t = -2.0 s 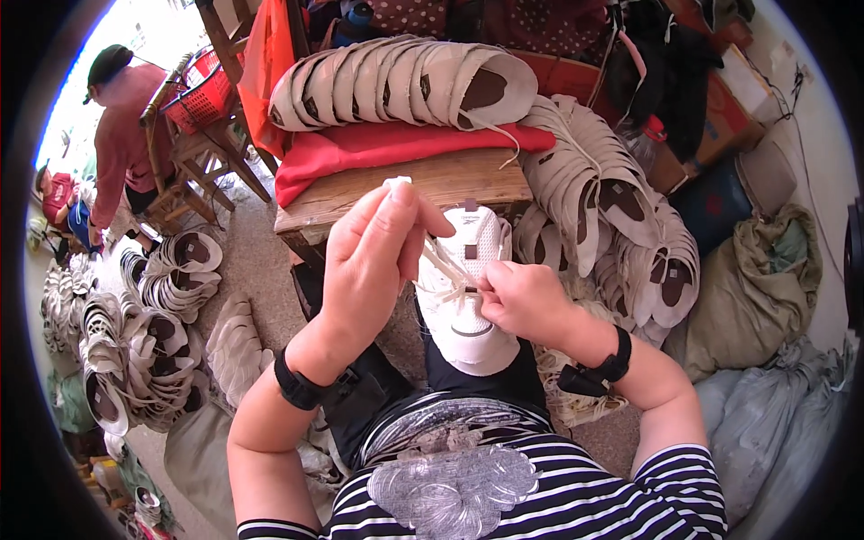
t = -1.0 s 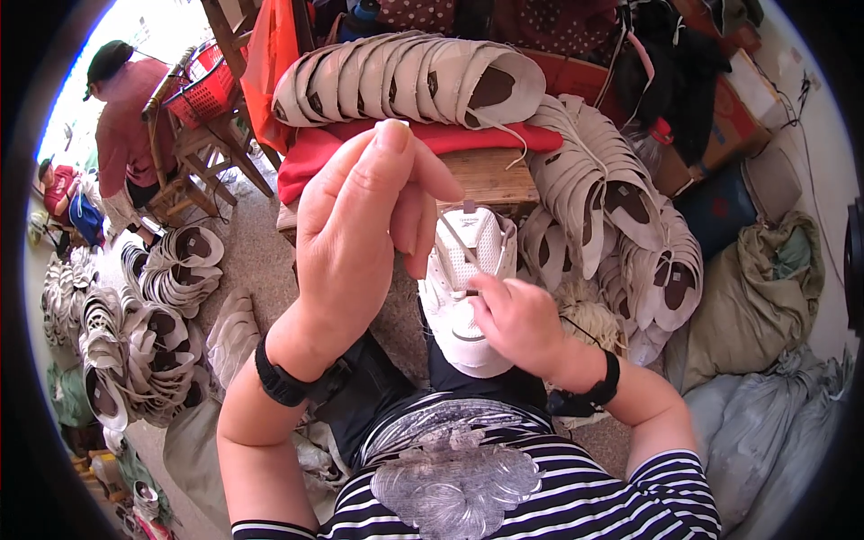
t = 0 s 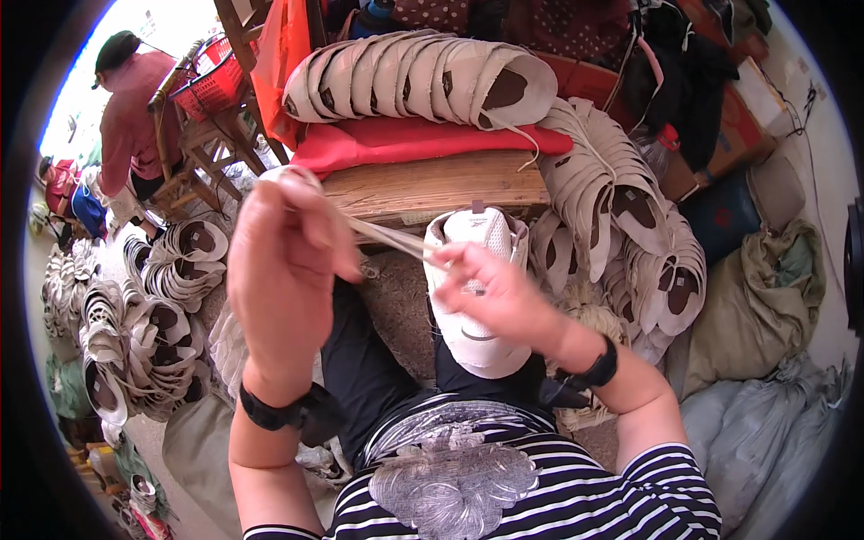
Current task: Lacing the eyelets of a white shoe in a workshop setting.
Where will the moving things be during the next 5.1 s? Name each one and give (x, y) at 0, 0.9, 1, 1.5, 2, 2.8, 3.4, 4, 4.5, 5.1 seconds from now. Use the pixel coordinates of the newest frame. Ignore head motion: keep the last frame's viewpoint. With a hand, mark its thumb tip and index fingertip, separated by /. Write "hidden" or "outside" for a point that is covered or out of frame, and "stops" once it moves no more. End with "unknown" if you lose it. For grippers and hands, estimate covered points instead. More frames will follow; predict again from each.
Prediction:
white shoelace: (412, 247) (471, 287) (474, 288) (477, 285) (476, 288) (478, 291) (478, 289) (491, 289) (498, 281) (502, 266)
left hand: (257, 187)/(316, 203) (320, 260)/(333, 248) (386, 263)/(399, 244) (447, 299)/(438, 295) (413, 278)/(416, 267) (445, 288)/(449, 270) (448, 292)/(443, 277) (493, 266)/(482, 269) (510, 233)/(519, 241) (445, 310)/(440, 302)
right hand: (444, 292)/(439, 257) (611, 277)/(607, 267) (568, 265)/(563, 256) (514, 281)/(515, 287) (515, 282)/(520, 284) (512, 291)/(522, 282) (520, 293)/(510, 270) (502, 280)/(511, 273) (504, 188)/(500, 197) (600, 2)/(615, 51)

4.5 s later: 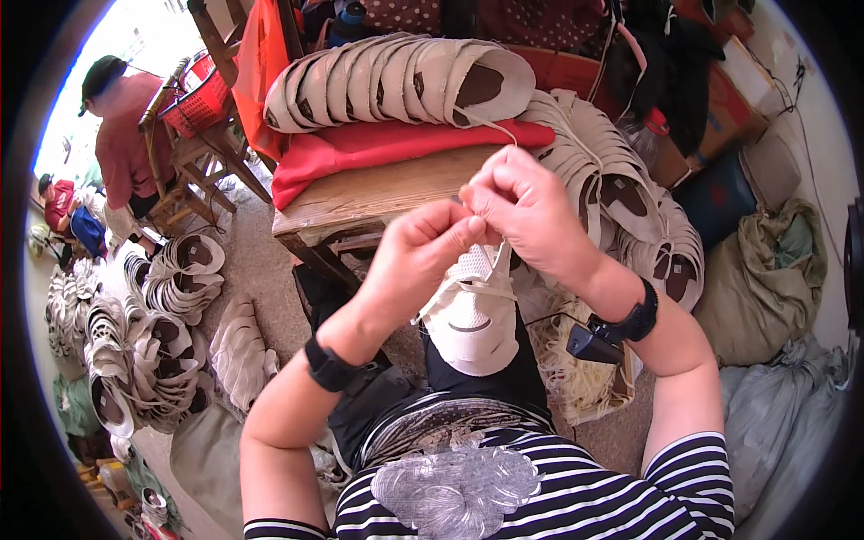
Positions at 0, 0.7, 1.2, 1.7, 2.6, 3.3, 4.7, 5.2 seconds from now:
white shoelace: (475, 277) (474, 262) (481, 247) (493, 210) (479, 260) (478, 261) (460, 276) (467, 274)
left hand: (483, 228)/(495, 236) (433, 308)/(427, 301) (431, 272)/(422, 271) (465, 223)/(477, 228) (437, 291)/(439, 275) (435, 287)/(443, 283) (225, 248)/(241, 239) (227, 233)/(242, 232)
right hand: (476, 183)/(474, 192) outside/(546, 28) unknown

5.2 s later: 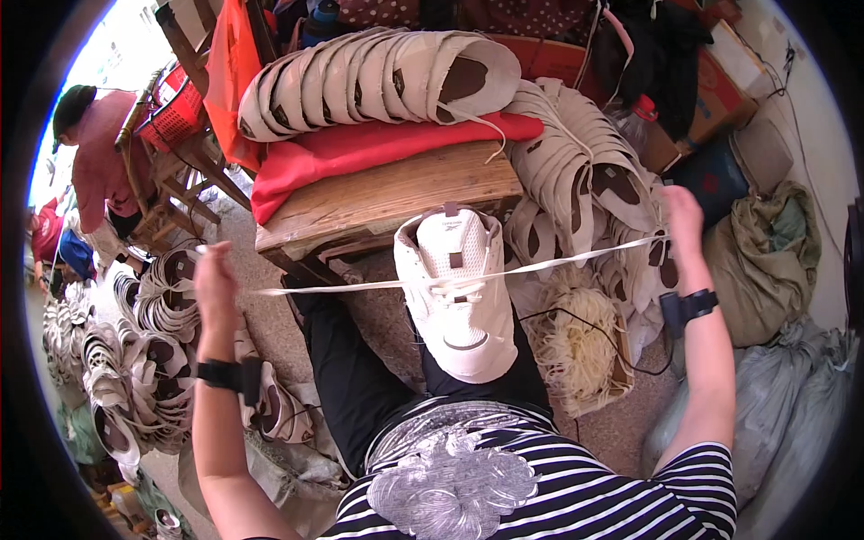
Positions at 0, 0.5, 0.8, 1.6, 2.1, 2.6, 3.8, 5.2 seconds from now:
white shoelace: (454, 281) (449, 286) (448, 288) (450, 288) (452, 284) (454, 289) (453, 281) (434, 285)
left hand: (203, 261)/(218, 257) (395, 279)/(407, 285) (402, 285)/(409, 294) (409, 291)/(405, 304) (416, 287)/(410, 273) (453, 245)/(453, 259) (434, 276)/(426, 262) (398, 283)/(395, 278)
right hand: (664, 187)/(655, 184) (494, 278)/(495, 284) (492, 277)/(498, 277) (498, 273)/(478, 246) (497, 274)/(491, 258) (454, 269)/(459, 271) (467, 255)/(469, 240) (439, 259)/(437, 252)

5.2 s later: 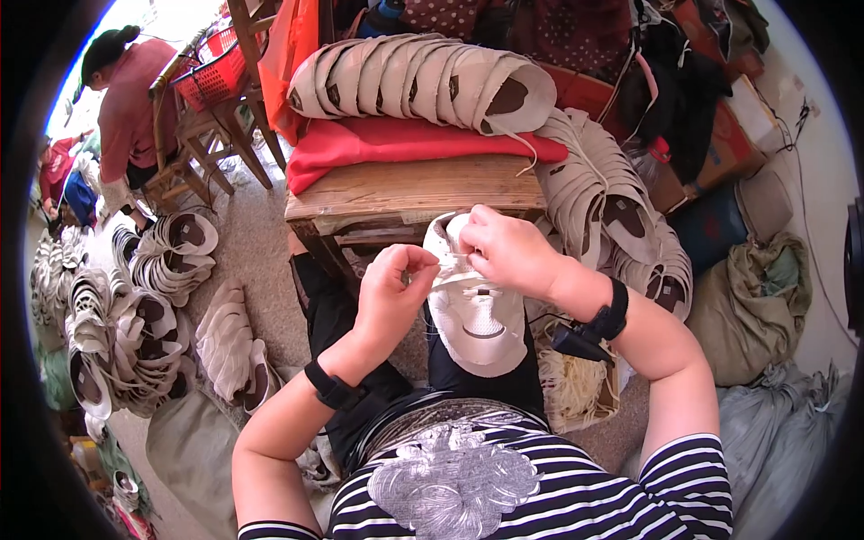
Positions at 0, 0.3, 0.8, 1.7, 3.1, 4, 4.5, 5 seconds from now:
white shoelace: (463, 277) (487, 269) (482, 279) (478, 279) (472, 279) (473, 276) (492, 265) (482, 270)
left hand: (430, 269)/(430, 264) (457, 261)/(457, 256) (467, 259)/(460, 255) (450, 266)/(445, 256) (425, 301)/(421, 295) (407, 258)/(402, 251) (455, 264)/(458, 255) (462, 253)/(463, 241)
right hand: (471, 254)/(471, 247) (414, 171)/(415, 161) (506, 275)/(504, 261) (508, 257)/(514, 252) (525, 219)/(518, 221) (512, 243)/(520, 240) (678, 207)/(679, 213) (488, 291)/(499, 281)

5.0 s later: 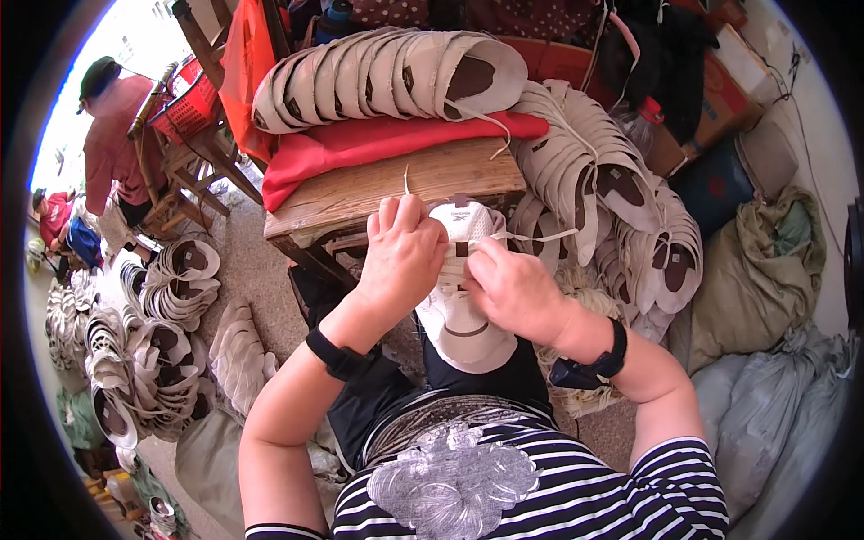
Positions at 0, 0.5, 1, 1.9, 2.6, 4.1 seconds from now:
left hand: (439, 248)/(438, 236) (302, 242)/(301, 234) (351, 257)/(347, 244) (387, 249)/(384, 240) (442, 271)/(435, 259) (349, 243)/(356, 242)
right hand: (471, 284)/(480, 273) (505, 261)/(495, 260) (481, 245)/(489, 232) (503, 237)/(514, 254) (469, 253)/(482, 249) (478, 253)/(485, 248)

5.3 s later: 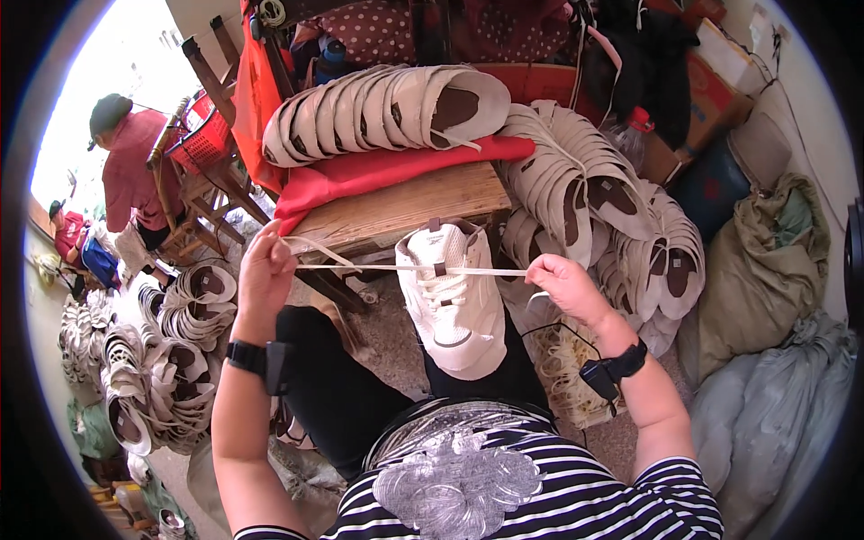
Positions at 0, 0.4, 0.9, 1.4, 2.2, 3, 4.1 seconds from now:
white shoelace: (441, 275) (442, 274) (447, 285) (456, 292) (446, 287) stops
left hand: (275, 231)/(281, 219) (260, 228)/(264, 211) (229, 266)/(234, 254) (412, 279)/(410, 266) (400, 288)/(400, 281) (413, 280)/(420, 302) (421, 275)/(411, 275)
right hand: (530, 271)/(527, 279) (534, 204)/(528, 213) (570, 266)/(570, 269) (632, 259)/(629, 253) (487, 274)/(486, 286) (478, 268)/(476, 247) (470, 271)/(480, 271)

